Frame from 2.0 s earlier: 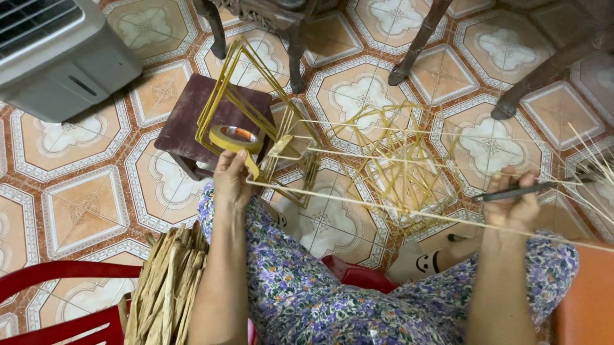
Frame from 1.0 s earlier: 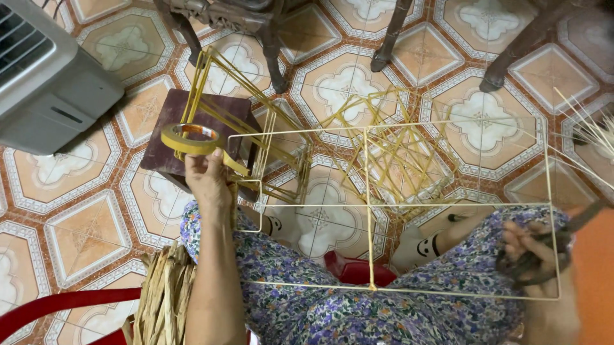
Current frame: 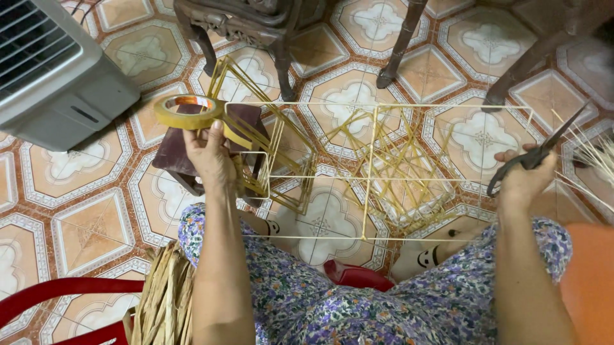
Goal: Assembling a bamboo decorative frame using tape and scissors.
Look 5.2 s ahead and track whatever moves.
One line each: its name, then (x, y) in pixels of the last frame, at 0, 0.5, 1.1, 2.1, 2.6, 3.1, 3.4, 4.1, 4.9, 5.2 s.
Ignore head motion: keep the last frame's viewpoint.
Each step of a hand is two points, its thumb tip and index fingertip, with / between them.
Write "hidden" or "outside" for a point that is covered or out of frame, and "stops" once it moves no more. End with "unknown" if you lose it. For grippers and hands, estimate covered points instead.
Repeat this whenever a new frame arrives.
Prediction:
yellow tape roll: (188, 110) (220, 129) (221, 145) (369, 192) (317, 193) (326, 190) (325, 191) (446, 191) (504, 206) (491, 200)
black scissors: (533, 155) (503, 168) (501, 159) (394, 166) (348, 180) (355, 178) (354, 179) (472, 171) (511, 188) (500, 185)
white rectangular frame with handle: (369, 177) (367, 186) (362, 186) (359, 186) (359, 186) (359, 186) (359, 186) (355, 182) (364, 184) (362, 182)
left hand: (220, 123)/(199, 109) (240, 134)/(227, 127) (243, 145)/(235, 147) (340, 214)/(358, 199) (290, 192)/(292, 177) (284, 181)/(278, 172) (283, 188)/(281, 185) (278, 188)/(286, 186) (275, 181)/(279, 181) (275, 179)/(276, 178)
right hand: (512, 153)/(525, 147) (487, 170)/(498, 163) (482, 161)/(495, 153) (390, 178)/(374, 164) (334, 189)/(332, 180) (342, 184)/(341, 175) (340, 183)/(338, 175) (454, 184)/(451, 174) (494, 203)/(509, 199) (484, 199)/(500, 197)

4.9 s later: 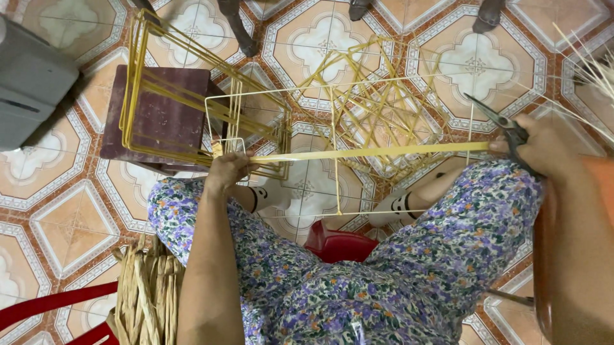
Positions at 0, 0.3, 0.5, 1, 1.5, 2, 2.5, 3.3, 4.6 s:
yellow tape roll: (499, 150) (485, 145) (479, 145) hidden hidden hidden (457, 143) (472, 147) (527, 50)
black scissors: (507, 129) (494, 126) (487, 124) (472, 122) (470, 125) (458, 130) (468, 124) (548, 152) (510, 150)
left hand: (245, 158)/(250, 157) (243, 157)/(245, 154) (244, 156)/(243, 153) (245, 151)/(247, 150) (323, 157)/(326, 143) (374, 152)/(382, 143) (421, 154)/(420, 155) (445, 151)/(461, 144) (500, 91)/(507, 75)
right hand: (488, 149)/(505, 141) (477, 145)/(494, 140) (472, 146)/(492, 138) (468, 135)/(482, 122) (470, 132)/(477, 125) (458, 137)/(467, 130) (460, 143)/(466, 130) (528, 156)/(532, 147) (497, 152)/(504, 142)

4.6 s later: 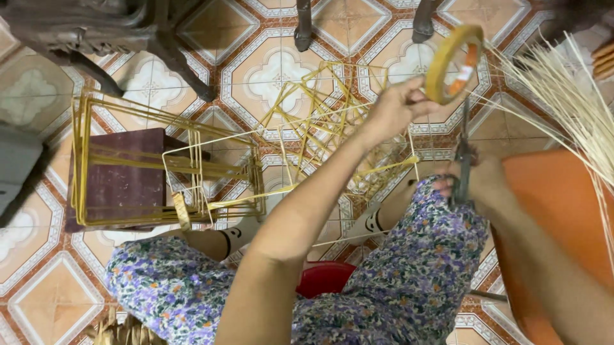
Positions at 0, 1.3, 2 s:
yellow tape roll: (455, 64) (128, 157) (135, 168)
black scissors: (463, 158) (147, 124) (123, 127)
left hand: (437, 107)/(442, 89) (140, 196)/(134, 177) (178, 200)/(178, 190)
right hand: (451, 163)/(457, 150) (134, 141)/(136, 127) (116, 146)/(120, 141)

